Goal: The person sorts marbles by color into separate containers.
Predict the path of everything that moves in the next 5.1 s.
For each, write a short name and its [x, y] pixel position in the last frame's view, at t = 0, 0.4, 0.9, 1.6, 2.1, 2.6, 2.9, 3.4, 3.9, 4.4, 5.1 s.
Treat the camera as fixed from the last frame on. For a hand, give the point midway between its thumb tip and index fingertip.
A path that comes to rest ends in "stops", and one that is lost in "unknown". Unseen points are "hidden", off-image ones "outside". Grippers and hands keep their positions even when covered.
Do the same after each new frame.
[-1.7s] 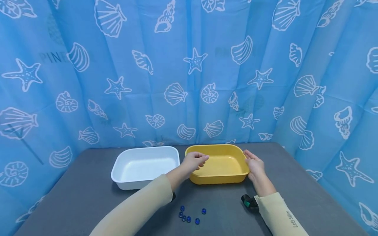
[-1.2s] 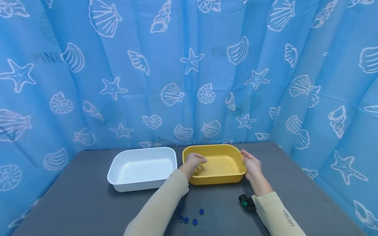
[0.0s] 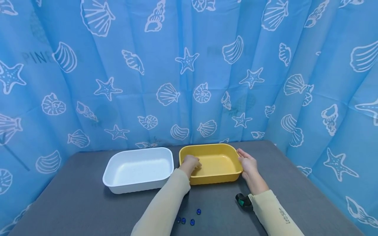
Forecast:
blue glass marble: [177, 210] [177, 210] [177, 210] [177, 210] [177, 210] [177, 210] [177, 210] [177, 210] [177, 210] [177, 208] [188, 183]
left hand: [204, 162] [204, 154] [194, 163] [188, 188] [181, 205] [182, 207] [182, 208] [182, 208] [182, 209] [183, 208] [194, 184]

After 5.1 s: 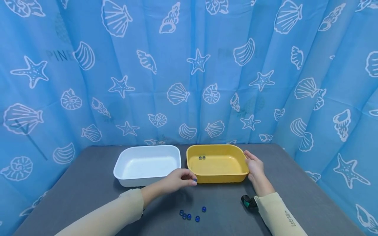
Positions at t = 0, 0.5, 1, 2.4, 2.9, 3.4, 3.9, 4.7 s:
blue glass marble: [195, 180] [208, 162] [208, 155] [207, 164] stops
left hand: [201, 182] [213, 165] [213, 157] [211, 165] [212, 156] [207, 158] [198, 181] [186, 209]

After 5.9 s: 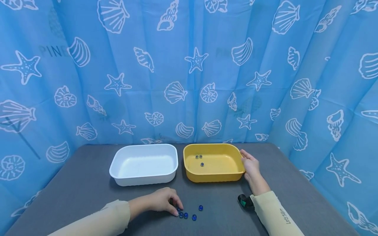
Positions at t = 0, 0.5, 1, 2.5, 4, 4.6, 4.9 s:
blue glass marble: [180, 211] [180, 207] [183, 190] [208, 159] [208, 167] hidden hidden
left hand: [184, 211] [185, 207] [189, 192] [214, 161] [211, 159] [203, 163] [198, 174]

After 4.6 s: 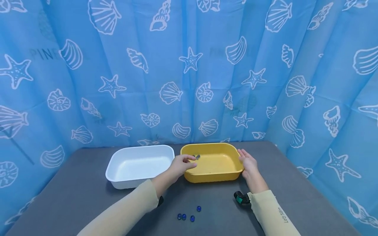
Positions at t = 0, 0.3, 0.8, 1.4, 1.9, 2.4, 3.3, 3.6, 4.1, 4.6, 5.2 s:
blue glass marble: [180, 216] [180, 216] [180, 216] [180, 216] [180, 216] [180, 216] [183, 196] [185, 186] [191, 167] [198, 156] [201, 158]
left hand: [200, 163] [195, 174] [188, 196] [184, 215] [184, 217] [184, 217] [190, 198] [191, 188] [196, 170] [204, 158] [206, 159]

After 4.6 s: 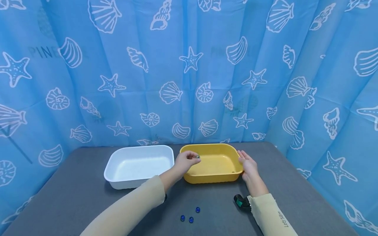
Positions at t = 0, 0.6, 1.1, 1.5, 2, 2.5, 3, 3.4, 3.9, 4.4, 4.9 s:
left hand: [203, 158] [206, 160] [204, 162] [203, 160] [204, 150] [196, 158] [192, 175] [189, 200] [189, 215] [188, 217] [188, 218]

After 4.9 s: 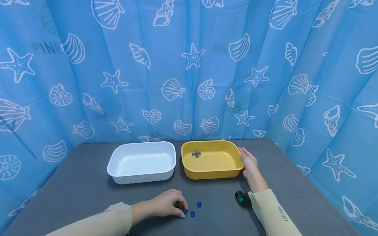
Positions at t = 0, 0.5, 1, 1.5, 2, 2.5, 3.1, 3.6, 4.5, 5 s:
blue glass marble: [185, 212] [185, 205] [188, 191] [191, 174] [197, 159] [202, 151] [202, 161] hidden hidden hidden
left hand: [190, 213] [191, 207] [195, 193] [197, 176] [203, 162] [207, 152] [207, 160] [206, 158] [198, 157] [191, 177]

